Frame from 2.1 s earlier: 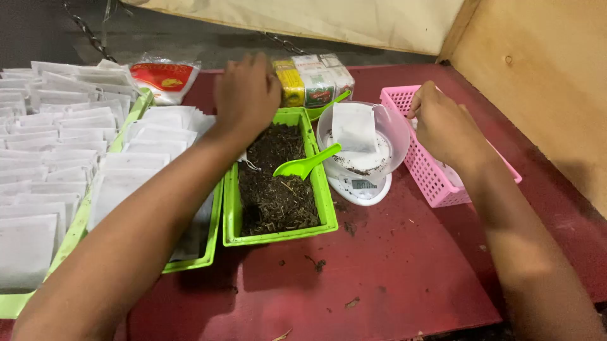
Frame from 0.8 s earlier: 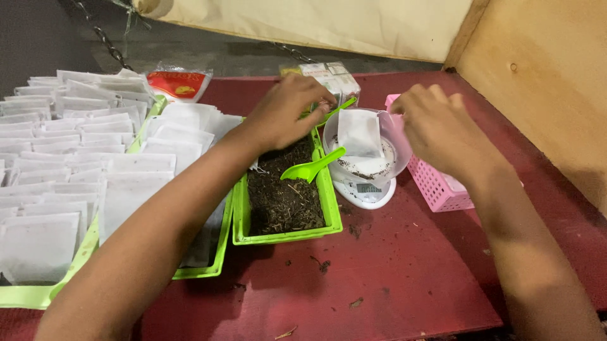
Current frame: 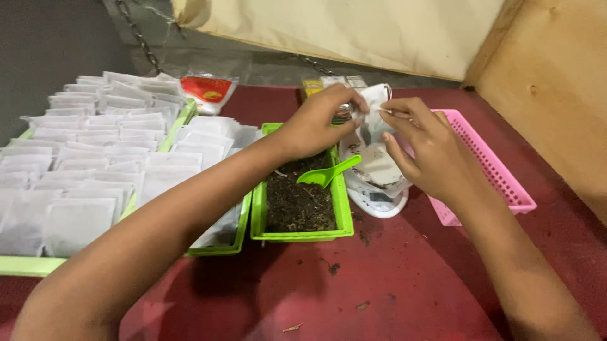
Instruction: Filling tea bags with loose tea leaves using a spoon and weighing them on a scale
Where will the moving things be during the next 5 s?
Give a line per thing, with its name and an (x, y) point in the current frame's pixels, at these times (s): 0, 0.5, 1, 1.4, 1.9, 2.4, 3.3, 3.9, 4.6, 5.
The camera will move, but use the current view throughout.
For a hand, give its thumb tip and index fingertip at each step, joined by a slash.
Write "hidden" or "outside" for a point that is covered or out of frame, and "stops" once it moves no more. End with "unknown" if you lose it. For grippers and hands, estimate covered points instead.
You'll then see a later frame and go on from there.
white tea bag: (372, 114) (208, 136) (162, 211) (172, 199) stops
white tea bag: hidden hidden hidden hidden (440, 152) (439, 152) (460, 118) (405, 131) (304, 177) (302, 180)
left hand: (360, 124)/(365, 111) (189, 141)/(162, 85) (139, 215)/(146, 178) (153, 209)/(148, 155) (202, 184)/(205, 138) (429, 135)/(432, 122) (439, 116)/(444, 114) (417, 118)/(421, 106) (318, 164)/(317, 158) (289, 133)/(288, 152)
right hand: (382, 141)/(379, 123) (355, 150)/(344, 129) (369, 140)/(368, 127) (420, 118)/(426, 107) (466, 164)/(458, 151) (454, 158)/(448, 160) (494, 110)/(497, 114) (432, 100)/(440, 90) (336, 176)/(318, 182) (335, 173)/(320, 169)

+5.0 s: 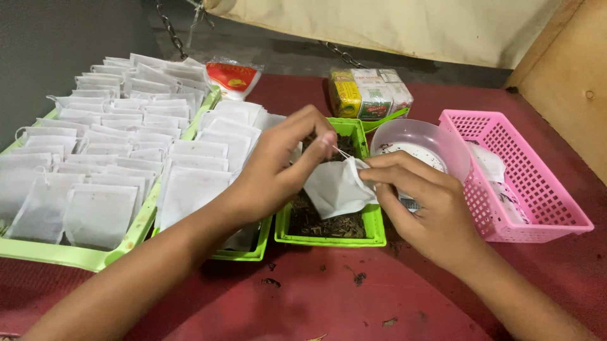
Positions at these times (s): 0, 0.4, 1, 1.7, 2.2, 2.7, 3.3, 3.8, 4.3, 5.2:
white tea bag: (339, 188) (339, 184) (334, 200) (337, 205) (343, 172) (344, 175) (324, 139) (320, 140) (316, 131) (316, 143)
green plastic spoon: hidden hidden hidden hidden hidden hidden (351, 181) (350, 161) (353, 153) (351, 159)
left hand: (331, 136)/(325, 156) (362, 227)/(368, 151) (354, 174)/(345, 173) (356, 181)/(355, 179) (364, 213)/(372, 142) (351, 198)/(362, 145) (318, 156)/(341, 117) (329, 159)/(337, 109) (319, 153)/(329, 106) (327, 170)/(331, 107)
right hand: (375, 181)/(359, 176) (362, 197)/(361, 174) (352, 195)/(360, 190) (368, 181)/(364, 189) (374, 180)/(370, 165) (373, 178)/(365, 169) (377, 177)/(378, 177) (374, 171)/(364, 166) (374, 174)/(368, 166) (372, 176)/(372, 172)

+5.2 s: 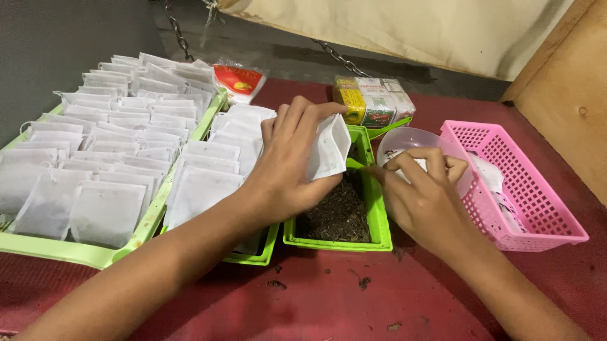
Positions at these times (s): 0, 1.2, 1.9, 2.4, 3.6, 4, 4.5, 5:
white tea bag: (328, 148) (333, 152) (333, 158) (333, 160) (329, 152) stops
green plastic spoon: (357, 165) (375, 182) (364, 181) (367, 176) (367, 195) (364, 200) (374, 214) (372, 198)
left hand: (339, 175)/(345, 114) (329, 176)/(348, 118) (333, 185)/(346, 123) (350, 193)/(351, 122) (328, 180)/(344, 114) (331, 179)/(347, 114) (329, 180)/(348, 117) (334, 180)/(349, 116)
right hand: (379, 182)/(380, 178) (407, 169)/(391, 165) (402, 173)/(387, 176) (403, 175)/(386, 172) (398, 179)/(385, 184) (397, 183)/(381, 190) (398, 184)/(388, 199) (407, 173)/(390, 180)

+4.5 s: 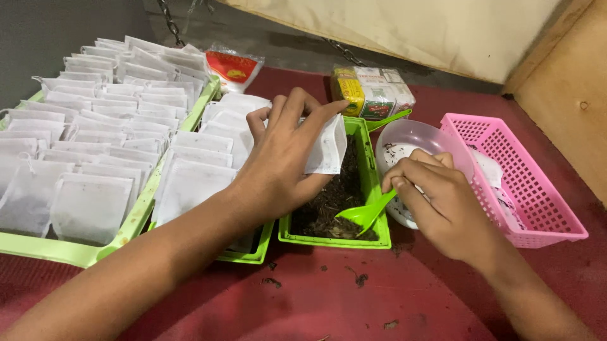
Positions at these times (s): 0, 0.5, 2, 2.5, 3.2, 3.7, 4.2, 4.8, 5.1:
white tea bag: (326, 147) (327, 147) (328, 169) (309, 154) (354, 171) (364, 158) (373, 139) (396, 143) (454, 133)
green plastic spoon: (372, 209) (370, 193) (371, 162) (366, 167) (361, 185) (358, 197) stops
left hand: (325, 174)/(347, 107) (331, 174)/(347, 106) (354, 186)/(355, 161) (312, 128)/(341, 130) (354, 160)/(369, 121) (352, 182)/(356, 142) (351, 178)/(353, 161) (364, 171)/(364, 159) (426, 152)/(408, 151)
right hand: (398, 179)/(387, 194) (407, 166)/(389, 174) (396, 177)/(417, 185) (380, 183)/(400, 182) (368, 192)/(374, 186) (384, 179)/(390, 166) (381, 175)/(383, 174) (407, 176)/(408, 138) (431, 161)/(425, 161)

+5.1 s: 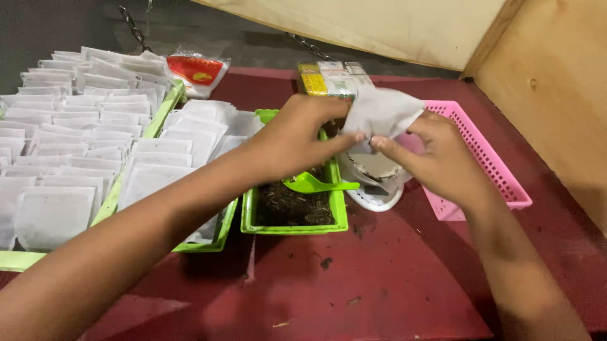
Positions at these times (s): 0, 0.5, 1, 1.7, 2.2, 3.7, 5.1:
white tea bag: (381, 116) (386, 139) (380, 146) stops
left hand: (364, 135)/(350, 136) (367, 135)/(357, 132) (360, 121)/(358, 102) (356, 139)/(362, 122) (357, 131)/(365, 116) (357, 121)/(369, 111) (360, 130)/(371, 128)
right hand: (374, 144)/(371, 145) (400, 149)/(411, 140) (414, 135)/(416, 118) (409, 138)/(409, 124) (410, 129)/(408, 121) (411, 118)/(405, 129) (407, 119)/(405, 143)

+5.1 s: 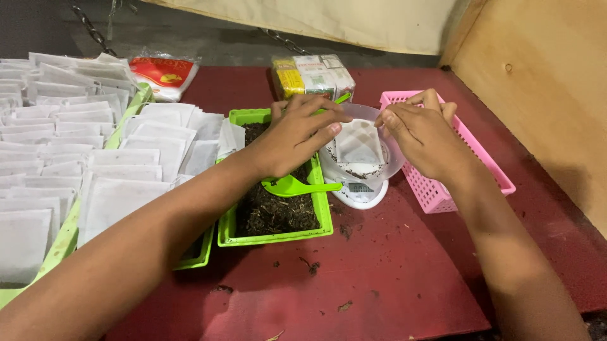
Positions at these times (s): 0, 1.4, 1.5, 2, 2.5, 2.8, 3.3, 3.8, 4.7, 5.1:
white tea bag: (358, 142) (358, 142) (358, 140) (362, 113) (229, 154) (172, 113) (160, 128) (162, 131) (171, 127) hidden
left hand: (336, 127)/(348, 124) (336, 124)/(340, 124) (338, 122)/(342, 114) (311, 86)/(312, 72) (212, 149)/(215, 142) (140, 108)/(156, 83) (148, 130)/(121, 85) (184, 149)/(177, 140) (180, 148)/(163, 116) (268, 168)/(277, 130)
right hand: (384, 113)/(384, 137) (382, 121)/(378, 146) (382, 122)/(381, 145) (380, 110)/(377, 105) (274, 139)/(260, 130) (197, 89)/(189, 77) (182, 116)/(186, 97) (189, 114)/(199, 103) (249, 91)/(246, 74) (448, 152)/(440, 146)

